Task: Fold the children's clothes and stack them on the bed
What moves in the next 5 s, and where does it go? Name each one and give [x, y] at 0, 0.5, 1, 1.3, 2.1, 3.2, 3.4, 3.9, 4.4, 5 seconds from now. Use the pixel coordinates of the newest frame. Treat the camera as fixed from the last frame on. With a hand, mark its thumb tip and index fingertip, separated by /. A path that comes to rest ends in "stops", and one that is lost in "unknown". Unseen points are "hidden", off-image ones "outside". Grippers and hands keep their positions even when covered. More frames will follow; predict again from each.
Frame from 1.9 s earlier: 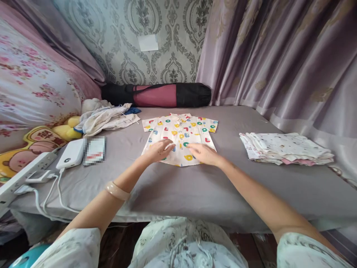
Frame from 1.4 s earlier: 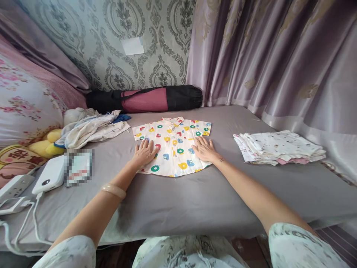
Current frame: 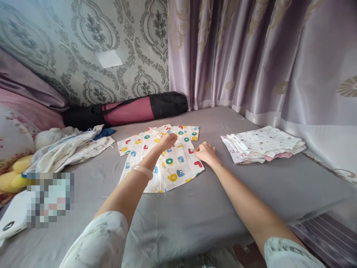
white child's shirt with colorful letters: [162, 156] [162, 156] [160, 154] [160, 153] [154, 157] stops
left hand: [175, 139]/[178, 140] [197, 136]/[197, 137] [200, 134]/[200, 133] [192, 129]/[193, 130] [165, 133]/[163, 129] [164, 139]/[163, 131] [163, 138]/[157, 131] [183, 166]/[183, 157] [184, 167]/[183, 157] [181, 164]/[176, 154]
right hand: [194, 149]/[196, 152] [192, 154]/[191, 155] [193, 156]/[190, 157] [194, 156]/[191, 153] [186, 160]/[177, 151] [175, 163]/[176, 151] [175, 163]/[176, 152] [171, 140]/[169, 138] [163, 136]/[167, 131] [157, 139]/[157, 134]

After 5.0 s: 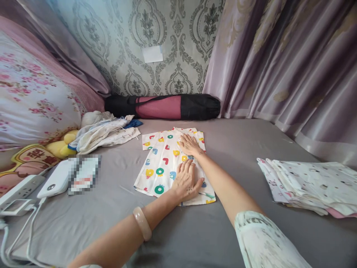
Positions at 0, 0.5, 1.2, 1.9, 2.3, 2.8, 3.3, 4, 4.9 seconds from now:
left hand: [203, 179]/[198, 165] [206, 182]/[199, 166] [207, 185]/[199, 167] [207, 185]/[202, 170] [206, 183]/[200, 168] [201, 178]/[199, 167] [190, 174]/[193, 165] [187, 174]/[193, 168] [182, 182]/[176, 166]
right hand: [180, 142]/[180, 136] [182, 137]/[184, 131] [185, 135]/[188, 131] [191, 134]/[197, 130] [190, 136]/[194, 131] [186, 140]/[188, 134] [182, 143]/[182, 138] [193, 155]/[195, 147] [193, 180]/[195, 165]

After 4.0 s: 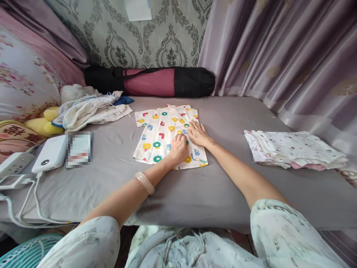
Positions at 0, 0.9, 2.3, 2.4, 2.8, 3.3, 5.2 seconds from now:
left hand: [183, 146]/[189, 141] [179, 152]/[173, 140] [157, 143]/[154, 135] [156, 142]/[153, 135] [157, 142]/[155, 136] [156, 141]/[156, 139] [142, 142]/[141, 144]
right hand: [188, 130]/[190, 123] [189, 149]/[190, 138] [181, 117]/[182, 120] [183, 113]/[184, 112] [180, 115]/[183, 111] [166, 114]/[168, 109] [139, 124]/[138, 120]

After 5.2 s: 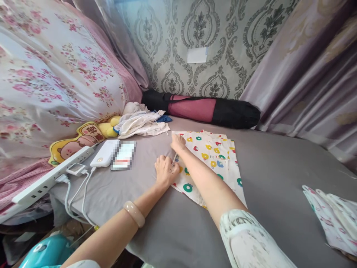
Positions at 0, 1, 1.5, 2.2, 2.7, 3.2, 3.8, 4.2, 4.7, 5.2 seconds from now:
white child's shirt with colorful letters: [205, 164] [217, 174] [218, 173] [216, 172] stops
left hand: [174, 164]/[172, 165] [188, 176]/[192, 174] [196, 180]/[197, 180] [198, 174]/[200, 167] [205, 180]/[202, 165] stops
right hand: [173, 144]/[172, 140] [206, 142]/[208, 132] [212, 150]/[217, 139] [210, 142]/[209, 137] [201, 143]/[202, 139] [198, 140]/[200, 136] unknown

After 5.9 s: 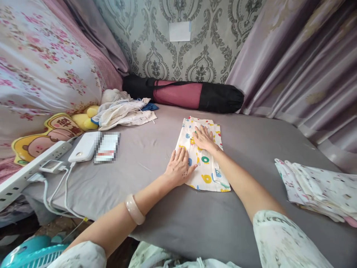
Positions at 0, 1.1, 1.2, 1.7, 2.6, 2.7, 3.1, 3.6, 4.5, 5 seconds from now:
white child's shirt with colorful letters: [201, 153] [201, 153] [201, 153] [201, 153] [201, 155] [201, 156] [202, 154] [201, 153] [201, 145] [201, 145]
left hand: [196, 165]/[188, 151] [185, 162]/[185, 152] [191, 168]/[188, 154] [197, 180]/[194, 163] [192, 187]/[192, 184] [190, 186]/[191, 185] [188, 178]/[190, 179] [173, 172]/[182, 168] [176, 155]/[172, 160] [175, 154]/[171, 157]
right hand: [194, 132]/[196, 127] [205, 156]/[205, 145] [206, 164]/[208, 152] [202, 175]/[201, 160] [203, 192]/[198, 182] [202, 191]/[198, 184] [201, 188]/[200, 181] [226, 184]/[216, 174] [224, 166]/[226, 173] [226, 166]/[226, 172]

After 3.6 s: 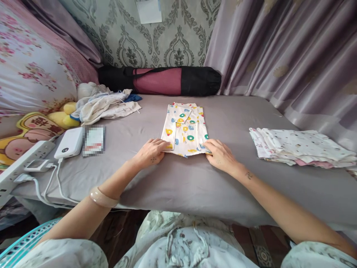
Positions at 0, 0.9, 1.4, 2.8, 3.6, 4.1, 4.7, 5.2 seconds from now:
white child's shirt with colorful letters: [185, 130] [185, 124] stops
left hand: [162, 151]/[170, 147] [164, 137]/[161, 143] [163, 137]/[160, 140] [179, 140]/[179, 131] [172, 140]/[171, 131] [178, 143]/[179, 139] [180, 140]/[179, 141] [163, 136]/[170, 134]
right hand: [210, 153]/[201, 147] [208, 139]/[210, 146] [209, 140]/[209, 145] [188, 140]/[187, 131] [198, 140]/[198, 131] [192, 140]/[190, 131] [186, 140]/[180, 135] [209, 138]/[199, 133]

